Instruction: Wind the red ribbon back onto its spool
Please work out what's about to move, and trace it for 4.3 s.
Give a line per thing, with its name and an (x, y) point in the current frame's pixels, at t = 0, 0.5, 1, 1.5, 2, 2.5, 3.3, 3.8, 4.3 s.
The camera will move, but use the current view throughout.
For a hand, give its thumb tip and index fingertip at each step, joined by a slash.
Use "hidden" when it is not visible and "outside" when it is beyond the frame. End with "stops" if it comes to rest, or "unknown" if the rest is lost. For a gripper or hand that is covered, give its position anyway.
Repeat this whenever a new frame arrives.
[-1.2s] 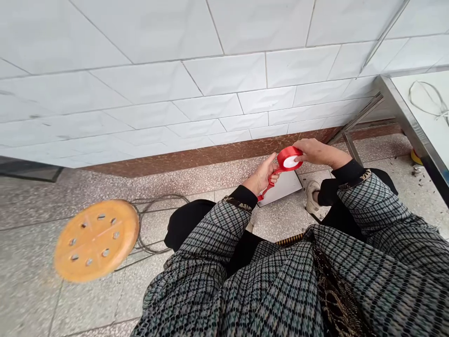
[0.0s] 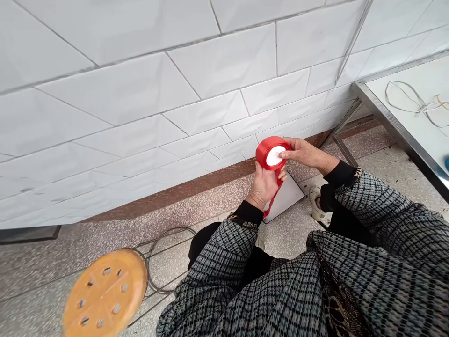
red ribbon spool: (273, 154) (286, 155) (284, 165) (286, 176) (282, 170) (275, 166) (286, 162) (287, 170) (283, 167)
left hand: (259, 150)/(280, 160) (287, 167)/(283, 175) (281, 179)/(277, 180) (281, 167)/(273, 184) (273, 162)/(279, 178) (256, 161)/(277, 176) (282, 172)/(277, 178) (278, 163)/(277, 178) (273, 161)/(280, 174)
right hand: (275, 157)/(272, 150) (288, 158)/(286, 153) (290, 165)/(290, 164) (290, 170)/(286, 171) (281, 171)/(278, 165) (274, 171)/(270, 164) (286, 165)/(285, 161) (290, 170)/(289, 167) (283, 170)/(284, 165)

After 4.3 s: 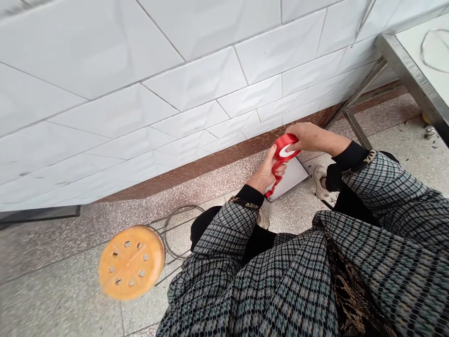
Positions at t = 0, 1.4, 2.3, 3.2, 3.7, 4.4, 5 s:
red ribbon spool: (287, 147) (290, 151) (282, 130) (288, 144) (291, 153) (284, 134) (290, 142)
left hand: (276, 140)/(284, 154) (281, 142)/(285, 158) (279, 144)/(281, 153) (287, 159)/(285, 162) (283, 144)/(284, 161) (275, 140)/(281, 152) (285, 154)/(279, 159)
right hand: (287, 150)/(288, 145) (295, 149)/(292, 145) (281, 138)/(277, 132) (294, 145)/(292, 143) (296, 154)/(295, 150) (281, 140)/(277, 133) (293, 143)/(292, 139)

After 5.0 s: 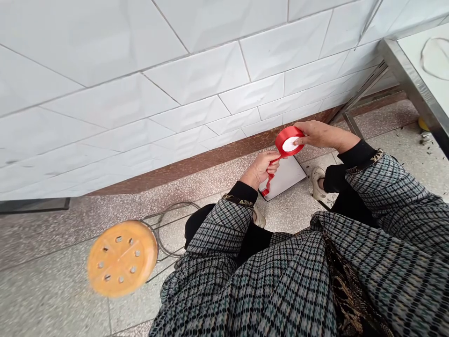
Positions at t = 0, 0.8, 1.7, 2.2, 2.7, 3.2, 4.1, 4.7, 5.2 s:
red ribbon spool: (290, 141) (277, 141) (289, 146) (279, 140) (274, 140) (285, 129) (291, 151) (286, 146) (283, 133)
left hand: (284, 152)/(278, 158) (263, 134)/(282, 149) (280, 139)/(281, 159) (264, 134)/(283, 146) (257, 134)/(282, 145) (279, 149)/(278, 154) (276, 139)/(284, 160) (273, 138)/(286, 151) (271, 136)/(281, 148)
right hand: (293, 142)/(292, 139) (281, 146)/(278, 139) (295, 146)/(293, 142) (282, 144)/(280, 138) (277, 145)/(278, 140) (285, 136)/(282, 128) (294, 153)/(300, 148) (285, 147)/(287, 141) (282, 138)/(280, 133)

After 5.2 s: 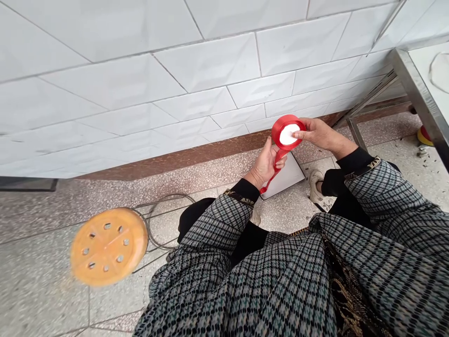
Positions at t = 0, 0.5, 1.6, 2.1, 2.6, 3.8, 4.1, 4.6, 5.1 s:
red ribbon spool: (288, 132) (294, 143) (287, 144) (293, 126) (294, 139) (289, 133) (292, 134) (295, 147) (291, 153)
left hand: (276, 134)/(285, 147) (284, 144)/(281, 156) (273, 135)/(288, 150) (287, 146)/(289, 152) (288, 153)/(289, 159) (278, 136)/(285, 152) (288, 150)/(285, 153) (286, 143)/(282, 157) (285, 143)/(280, 160)
right hand: (287, 137)/(285, 132) (296, 146)/(295, 142) (287, 147)/(288, 142) (292, 131)/(290, 125) (297, 143)/(297, 138) (291, 136)/(286, 132) (293, 137)/(293, 132) (297, 148)/(300, 146) (292, 154)/(294, 149)

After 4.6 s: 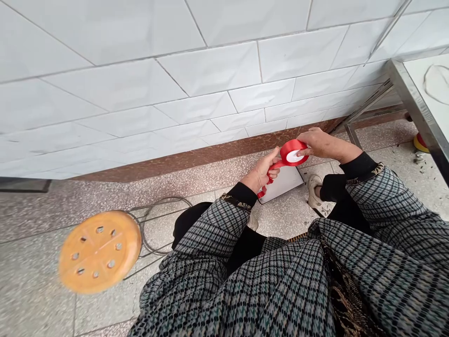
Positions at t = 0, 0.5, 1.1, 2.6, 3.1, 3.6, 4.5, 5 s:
red ribbon spool: (294, 153) (291, 158) (291, 163) (283, 141) (292, 141) (293, 151) (291, 157) (283, 144)
left hand: (285, 148)/(281, 162) (284, 148)/(279, 165) (291, 153)/(282, 167) (270, 139)/(287, 149) (288, 153)/(284, 160) (281, 144)/(284, 158) (285, 148)/(285, 162) (268, 138)/(284, 152)
right hand: (296, 153)/(299, 151) (291, 159)/(294, 154) (295, 160)/(294, 159) (287, 145)/(281, 140) (294, 144)/(290, 138) (296, 151)/(294, 147) (294, 156)/(292, 153) (282, 150)/(280, 142)

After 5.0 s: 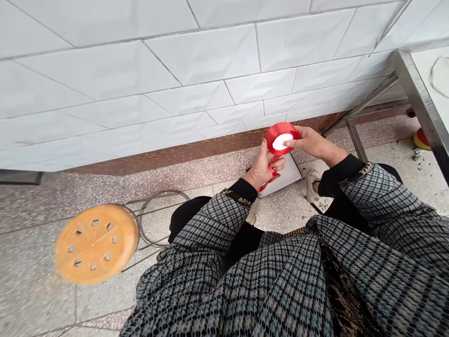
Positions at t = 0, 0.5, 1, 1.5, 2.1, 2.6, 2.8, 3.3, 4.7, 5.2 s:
red ribbon spool: (282, 139) (294, 136) (294, 153) (288, 150) (285, 147) (287, 142) (290, 147) (288, 146) (292, 143) (292, 154)
left hand: (267, 132)/(283, 147) (288, 152)/(285, 158) (284, 141)/(288, 160) (280, 139)/(284, 154) (275, 135)/(282, 151) (277, 133)/(287, 152) (280, 137)/(289, 155) (280, 137)/(284, 152) (286, 155)/(281, 157) unknown
right hand: (281, 145)/(279, 137) (293, 141)/(289, 133) (297, 152)/(298, 151) (291, 153)/(289, 147) (287, 149)/(285, 141) (290, 145)/(283, 135) (293, 149)/(285, 141) (288, 148)/(286, 140) (295, 144)/(296, 141) (297, 150)/(291, 150)

